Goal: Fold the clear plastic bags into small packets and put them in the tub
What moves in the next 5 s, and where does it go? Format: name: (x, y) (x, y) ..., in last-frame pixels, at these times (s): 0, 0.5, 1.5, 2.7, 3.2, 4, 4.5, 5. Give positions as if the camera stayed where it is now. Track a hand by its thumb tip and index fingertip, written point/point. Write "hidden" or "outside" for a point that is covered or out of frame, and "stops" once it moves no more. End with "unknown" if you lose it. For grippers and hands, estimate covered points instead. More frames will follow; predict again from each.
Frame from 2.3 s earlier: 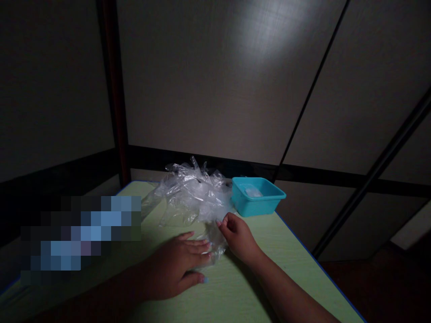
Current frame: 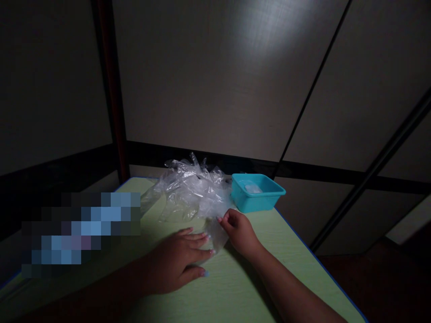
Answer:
clear plastic bag: (215, 239) (214, 239) (206, 242) (206, 241) (203, 242) (201, 242) (198, 245) (202, 244)
left hand: (204, 275)/(217, 254) (204, 274)/(218, 253) (204, 276)/(215, 258) (202, 271)/(213, 254) (202, 265)/(212, 257) (198, 273)/(205, 256) unknown
right hand: (219, 218)/(225, 225) (212, 220)/(222, 227) (207, 244)/(205, 223) (212, 241)/(204, 217) (210, 249)/(199, 222) (204, 245)/(197, 222) (204, 251)/(194, 223) (213, 231)/(203, 216)

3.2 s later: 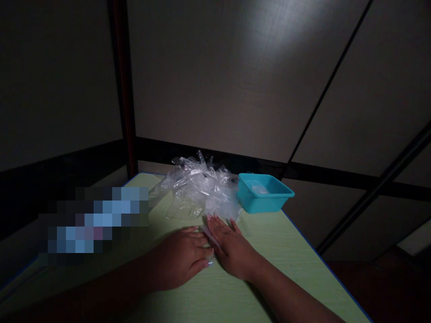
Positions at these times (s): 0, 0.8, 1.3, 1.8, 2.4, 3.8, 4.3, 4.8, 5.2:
clear plastic bag: (210, 240) (207, 240) (205, 243) (209, 242) (206, 244) (205, 244) (201, 245) (202, 243) (203, 248)
right hand: (217, 248)/(206, 220) (211, 243)/(204, 220) (211, 249)/(201, 221) (221, 230)/(210, 214) (217, 262)/(200, 236) (212, 257)/(204, 257) (211, 260)/(202, 259) (210, 266)/(200, 262) (210, 268)/(200, 265)

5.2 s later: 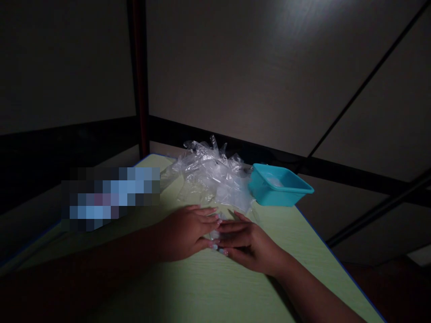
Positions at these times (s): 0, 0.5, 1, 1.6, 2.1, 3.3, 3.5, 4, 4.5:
left hand: (213, 245)/(224, 226) (213, 250)/(225, 223) (209, 236)/(216, 207) (215, 232)/(221, 213) (218, 248)/(211, 226) (213, 243)/(209, 219) (210, 248)/(208, 220) unknown
right hand: (223, 255)/(213, 250) (230, 228)/(221, 210) (227, 239)/(216, 216) (223, 246)/(215, 216) (223, 238)/(215, 213) (228, 228)/(219, 212) (226, 230)/(219, 210) unknown

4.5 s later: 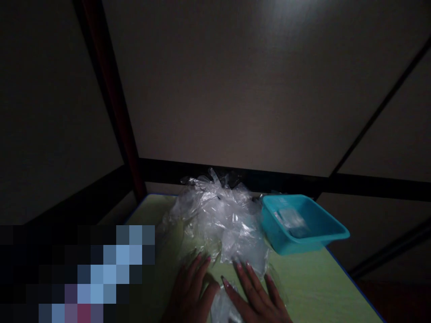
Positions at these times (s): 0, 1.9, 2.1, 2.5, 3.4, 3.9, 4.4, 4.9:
clear plastic bag: (224, 308) (227, 311) (229, 311) (229, 310) (227, 318) outside stops
right hand: (233, 319)/(223, 288) outside/(234, 322) outside/(234, 307) (254, 320)/(236, 312) outside outside outside outside

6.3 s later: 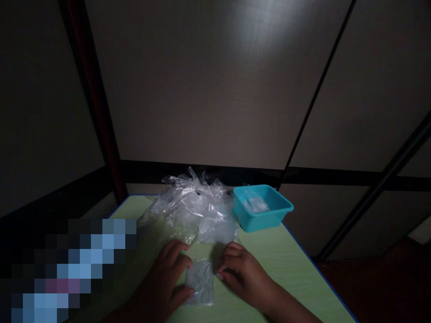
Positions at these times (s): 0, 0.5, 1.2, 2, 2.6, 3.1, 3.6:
left hand: (184, 288)/(190, 272) (185, 299)/(188, 270) (182, 295)/(183, 284) (183, 292)/(187, 291) (186, 309)/(203, 289) (192, 317)/(209, 297) outside/(206, 303)
right hand: (218, 274)/(217, 277) (206, 317)/(205, 273) (217, 290)/(211, 268) (219, 292)/(215, 290) (221, 318)/(201, 283) (223, 303)/(204, 275) (224, 309)/(209, 298)

